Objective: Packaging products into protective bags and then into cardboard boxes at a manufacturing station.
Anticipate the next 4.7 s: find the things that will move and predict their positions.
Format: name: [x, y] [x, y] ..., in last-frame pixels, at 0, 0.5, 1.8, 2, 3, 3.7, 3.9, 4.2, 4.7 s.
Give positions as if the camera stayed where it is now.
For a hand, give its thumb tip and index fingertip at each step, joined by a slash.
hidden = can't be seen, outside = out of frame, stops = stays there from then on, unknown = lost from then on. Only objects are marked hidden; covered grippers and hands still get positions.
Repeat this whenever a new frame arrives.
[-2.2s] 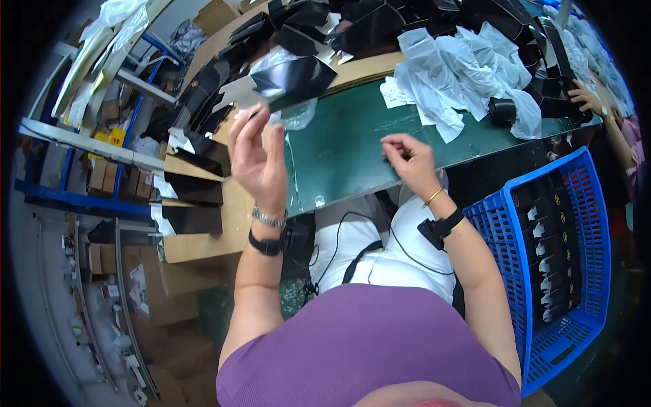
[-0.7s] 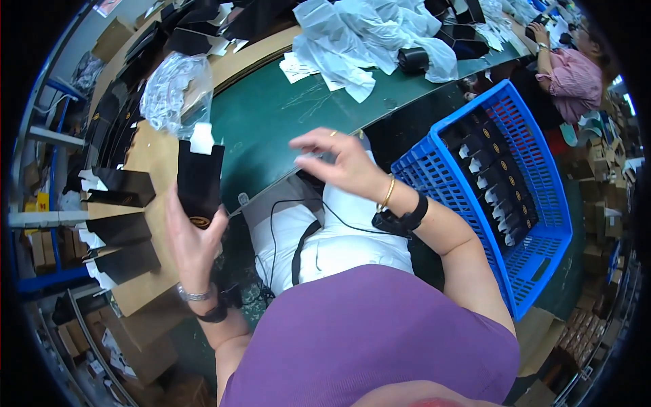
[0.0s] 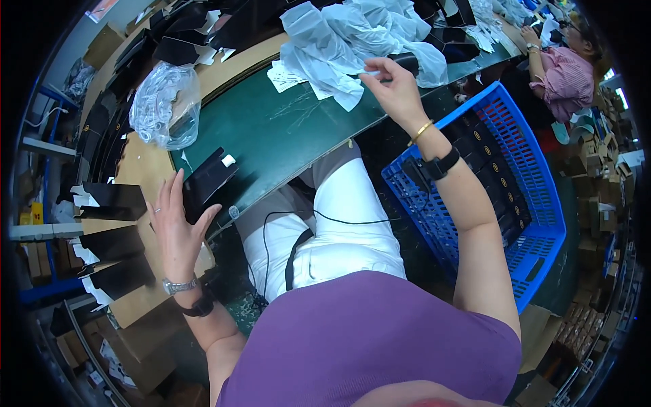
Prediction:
black cardboard box with gold logo: [206, 183] [191, 195] [157, 218] [158, 216] [176, 211] [181, 207] [182, 205] [180, 215] [175, 233]
coiled white cable: hidden hidden hidden hidden [264, 82] [295, 55] [291, 68] [295, 69] [286, 164]
small white instruction card: hidden hidden hidden hidden hidden [273, 79] [273, 79] [280, 74] [247, 183]
left hand: [209, 205]/[183, 175] [197, 219]/[179, 201] [186, 233]/[170, 216] [188, 234]/[172, 215] [198, 232]/[180, 213] unknown
right hand: [362, 77]/[364, 64] [279, 63]/[287, 40] [164, 111]/[160, 107] [161, 106]/[159, 101] [269, 88]/[275, 81] [281, 65]/[291, 61] [281, 74]/[291, 64] [292, 74]/[303, 63] [263, 178]/[269, 172]

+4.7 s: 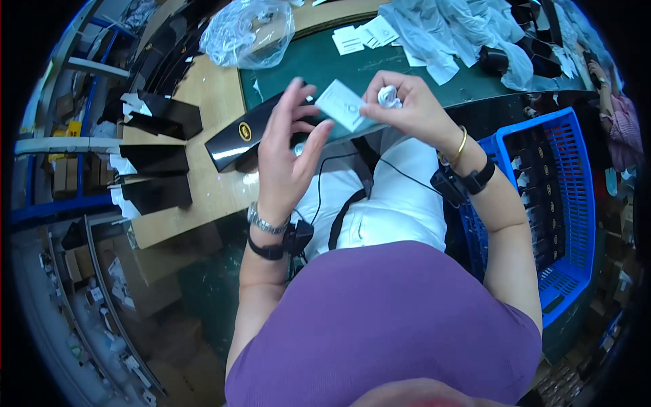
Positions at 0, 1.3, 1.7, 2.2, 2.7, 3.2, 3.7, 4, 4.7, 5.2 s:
black cardboard box with gold logo: [254, 130] [254, 130] [304, 111] [348, 111] [349, 100] [334, 90] [327, 98] [315, 112] stops
coiled white cable: [389, 98] [368, 116] [395, 92] hidden hidden hidden hidden hidden hidden hidden
small white instruction card: [343, 105] [362, 116] [389, 91] [386, 102] hidden hidden hidden hidden hidden hidden
product in white protective bag: hidden hidden hidden hidden hidden outside outside outside [445, 125] [421, 168]
left hand: [328, 120]/[313, 93] [324, 124]/[289, 91] [309, 154]/[279, 107] [351, 153]/[322, 105] [356, 136]/[325, 95] [341, 116]/[310, 74] [326, 121]/[289, 71] [313, 114]/[285, 80] [393, 114]/[412, 121] [401, 195]/[415, 144]
right hand: [363, 103]/[368, 101] [389, 122]/[381, 107] [420, 98]/[414, 84] [385, 111]/[384, 100] [374, 91]/[386, 63] [430, 30]/[444, 18] outside outside [411, 214]/[430, 197] [423, 182]/[431, 129]

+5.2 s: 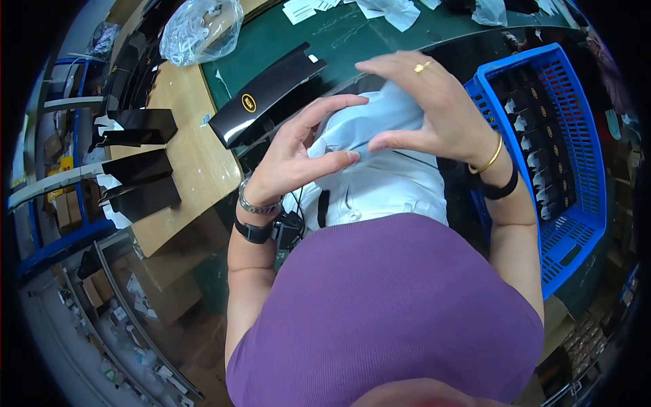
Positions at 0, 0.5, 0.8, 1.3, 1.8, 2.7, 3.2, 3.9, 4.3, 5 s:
product in white protective bag: [368, 122] [361, 142] [350, 132] [352, 151] [331, 150] [338, 136] [348, 127] [351, 137] [351, 131] [363, 143]
left hand: [354, 156]/[360, 99] [328, 145]/[333, 121] [318, 130]/[319, 98] [326, 154]/[337, 139] [298, 118]/[305, 114] [279, 112]/[284, 109] [290, 125]/[287, 119] [309, 131]/[305, 123] [320, 137]/[312, 129] [343, 147]/[339, 139]
right hand: [378, 137]/[368, 77] [369, 171]/[350, 129] [372, 144]/[354, 118] [371, 160]/[351, 130] [373, 154]/[353, 112] [379, 154]/[359, 108] [367, 155]/[361, 105] [376, 159]/[355, 121] [366, 150]/[362, 95] [346, 125]/[348, 108]

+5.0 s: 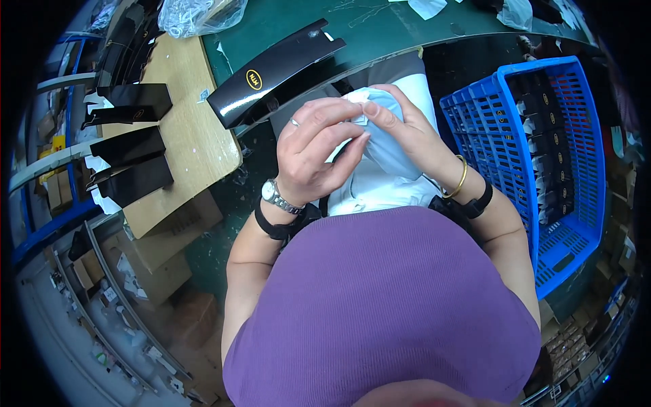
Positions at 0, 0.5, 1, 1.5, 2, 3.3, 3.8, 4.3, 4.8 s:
black cardboard box with gold logo: [274, 72] [274, 72] [299, 59] [299, 96] [316, 112] hidden [322, 96] [304, 96] [259, 60]
product in white protective bag: [384, 132] [390, 115] [433, 83] [419, 79] [409, 111] [403, 114] [381, 70] [347, 62] [241, 43]
left hand: [362, 135]/[361, 126] [353, 124]/[342, 102] [301, 94]/[266, 52] [315, 142]/[276, 91] [324, 158]/[289, 101] unknown
right hand: [367, 111]/[365, 91] [379, 107]/[385, 83] [427, 72]/[436, 50] [416, 71]/[410, 45] [397, 103]/[394, 84] [397, 119]/[365, 69] [374, 80]/[376, 38] [365, 118]/[369, 52] [306, 105]/outside

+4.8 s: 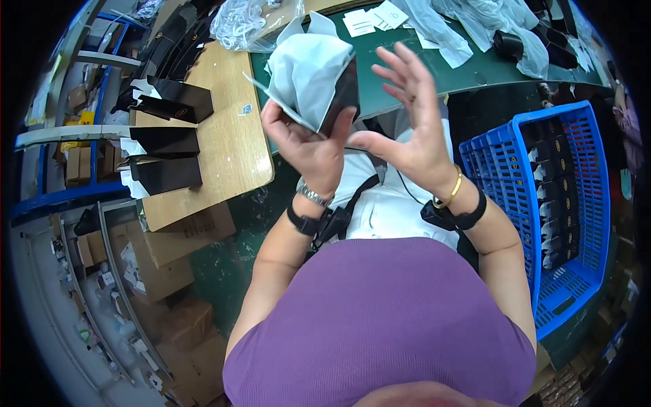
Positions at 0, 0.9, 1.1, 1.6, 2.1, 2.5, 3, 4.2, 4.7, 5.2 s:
black cardboard box with gold logo: [320, 92] [341, 53] [342, 52] [340, 58] [337, 56] [358, 70] [340, 73] [325, 91] [171, 142] [175, 116]
product in white protective bag: [307, 73] [343, 42] [339, 49] [338, 45] [335, 46] [357, 70] [338, 71] [324, 84] [150, 147] hidden
left hand: [365, 119]/[290, 92] [342, 68]/[332, 20] [344, 64]/[331, 27] [338, 65]/[320, 40] [349, 75]/[306, 17] [382, 105]/[332, 35] [375, 103]/[309, 44] [350, 130]/[285, 77] [207, 141]/[160, 162] [209, 134]/[169, 153]
right hand: [359, 136]/[407, 45] [360, 87]/[353, 23] [360, 85]/[353, 25] [355, 81]/[344, 37] [358, 36]/[362, 6] [352, 66]/[348, 40] [330, 74]/[329, 39] [309, 85]/[305, 48] [358, 78]/[356, 62] [366, 69]/[365, 58]

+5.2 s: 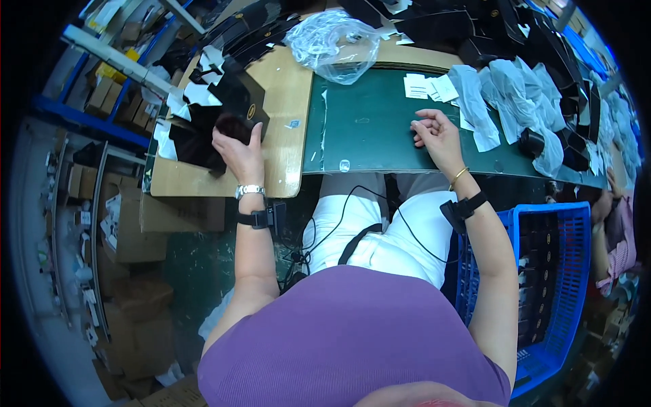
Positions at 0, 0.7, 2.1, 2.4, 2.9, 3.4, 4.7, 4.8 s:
black cardboard box with gold logo: hidden hidden [355, 145] [362, 168] [380, 133] [353, 126] [346, 133] [346, 133]
coiled white cable: hidden hidden hidden hidden hidden hidden [339, 42] [327, 48]
left hand: [261, 125]/[217, 125] [411, 49]/[407, 41] [319, 106]/[324, 85] [327, 136]/[340, 109] [402, 162]/[357, 111] [361, 147]/[362, 84] [340, 52]/[331, 60] [328, 59]/[322, 63]
right hand: [415, 123]/[417, 114] [422, 118]/[422, 116] [420, 124]/[417, 124] [403, 144]/[388, 132] [385, 170]/[425, 129] [443, 118]/[445, 107] [441, 118]/[443, 118] [436, 123]/[437, 123]

